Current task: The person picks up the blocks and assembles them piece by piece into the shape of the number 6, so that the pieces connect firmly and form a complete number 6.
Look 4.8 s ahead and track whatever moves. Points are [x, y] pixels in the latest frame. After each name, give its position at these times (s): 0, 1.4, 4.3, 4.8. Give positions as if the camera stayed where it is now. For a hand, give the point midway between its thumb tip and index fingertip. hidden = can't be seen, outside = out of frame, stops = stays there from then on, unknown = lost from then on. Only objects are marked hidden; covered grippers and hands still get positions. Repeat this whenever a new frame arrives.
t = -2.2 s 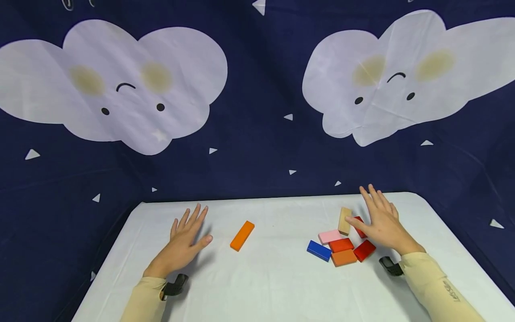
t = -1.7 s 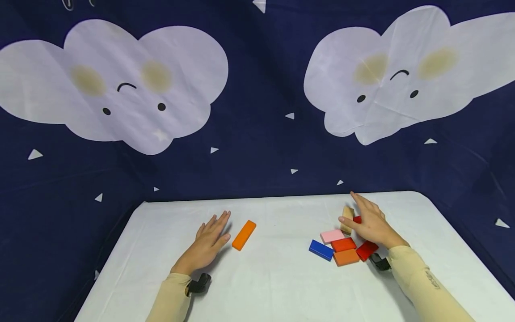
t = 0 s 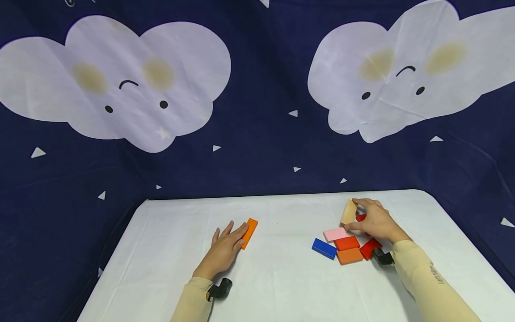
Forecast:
natural wood block: [348, 214] [301, 207] [263, 208] [263, 209]
right hand: [350, 214] [302, 208] [264, 209] [267, 208]

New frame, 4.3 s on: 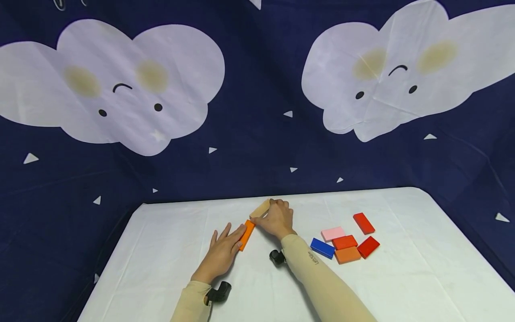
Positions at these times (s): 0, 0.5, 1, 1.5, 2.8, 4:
right hand: [261, 210] [264, 209] [264, 210] [264, 210] [305, 233] [321, 249]

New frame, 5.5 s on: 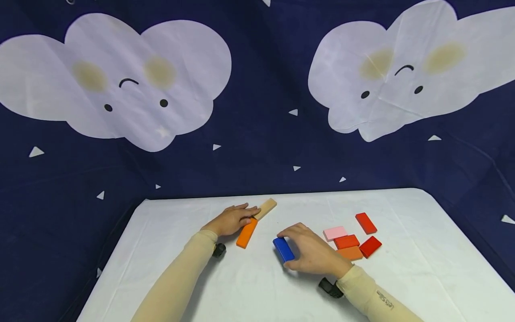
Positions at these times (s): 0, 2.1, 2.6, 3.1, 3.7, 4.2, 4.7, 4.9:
blue block: [284, 250] [239, 257] stops
right hand: [281, 251] [237, 260] stops

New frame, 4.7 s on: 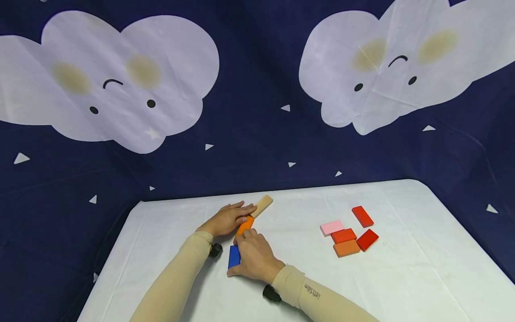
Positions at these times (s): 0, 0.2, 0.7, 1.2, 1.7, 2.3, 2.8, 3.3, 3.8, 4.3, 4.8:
pink block: [332, 227] [332, 227] [332, 227] [332, 227] [332, 227] [330, 228] [329, 227] [319, 226] [302, 234] [286, 247] [271, 261]
right hand: [232, 260] [232, 259] [253, 246] [296, 230] [325, 221] [330, 226] [331, 229] [321, 227] [302, 235] [285, 248] [269, 262]

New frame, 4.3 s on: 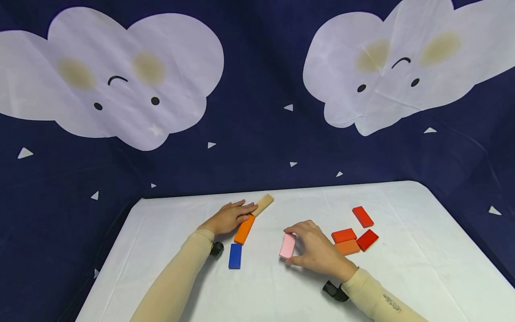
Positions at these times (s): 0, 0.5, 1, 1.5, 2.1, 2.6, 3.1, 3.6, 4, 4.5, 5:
pink block: [288, 246] [273, 259] [261, 266] [254, 277] [251, 285] [252, 284] [249, 283] [248, 280] stops
right hand: [286, 247] [270, 260] [259, 268] [252, 280] [250, 288] [248, 288] [247, 289] [248, 286] stops

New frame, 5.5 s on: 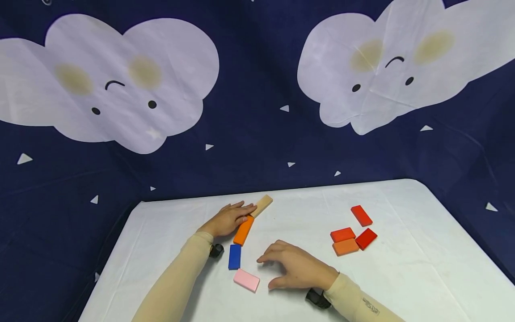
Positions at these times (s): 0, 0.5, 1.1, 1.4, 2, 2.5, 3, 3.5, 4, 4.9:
red-orange block: [343, 234] [343, 234] [343, 234] [343, 234] [342, 234] [337, 230] [335, 229] [335, 228] [330, 232] [306, 248]
right hand: [263, 276] [292, 260] [332, 235] [342, 231] [344, 233] [340, 229] [335, 230] [334, 228] [329, 232] [304, 248]

